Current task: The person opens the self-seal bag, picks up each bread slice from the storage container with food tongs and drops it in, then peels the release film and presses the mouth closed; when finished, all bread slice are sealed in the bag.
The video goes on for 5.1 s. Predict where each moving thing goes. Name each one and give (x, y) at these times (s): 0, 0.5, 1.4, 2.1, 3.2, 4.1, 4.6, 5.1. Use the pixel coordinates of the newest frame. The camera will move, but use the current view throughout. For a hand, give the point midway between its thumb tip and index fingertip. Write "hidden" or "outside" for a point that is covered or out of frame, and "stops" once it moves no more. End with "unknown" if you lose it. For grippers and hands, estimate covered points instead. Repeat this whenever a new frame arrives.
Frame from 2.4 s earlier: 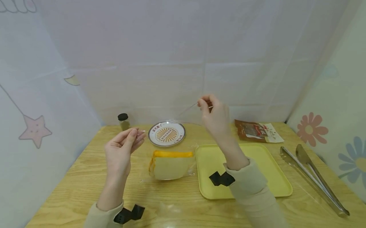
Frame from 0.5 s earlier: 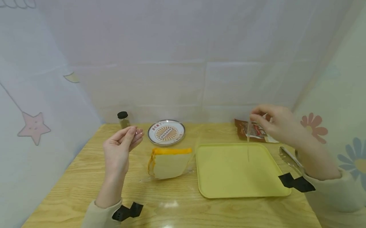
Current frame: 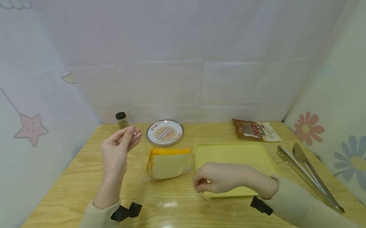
thin clear release film strip: (203, 195) (168, 210) (171, 215) stops
left hand: (129, 128) (129, 127) (129, 128) (129, 127) (129, 132) (129, 134) (129, 138) (129, 142)
right hand: (193, 191) (159, 202) (180, 145) (187, 134) (191, 130) (194, 131) (197, 134) (196, 136)

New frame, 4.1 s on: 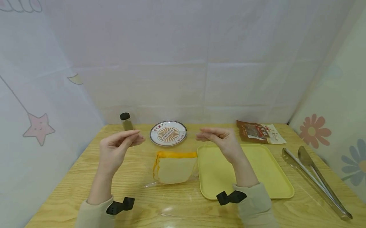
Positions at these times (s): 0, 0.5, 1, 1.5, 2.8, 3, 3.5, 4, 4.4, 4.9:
left hand: (133, 134) (133, 139) (133, 142) (133, 141) (136, 136) stops
right hand: (198, 132) (201, 135) (200, 137) (201, 137) (196, 136) (196, 136) (198, 134) (196, 136) (194, 136) (171, 136)

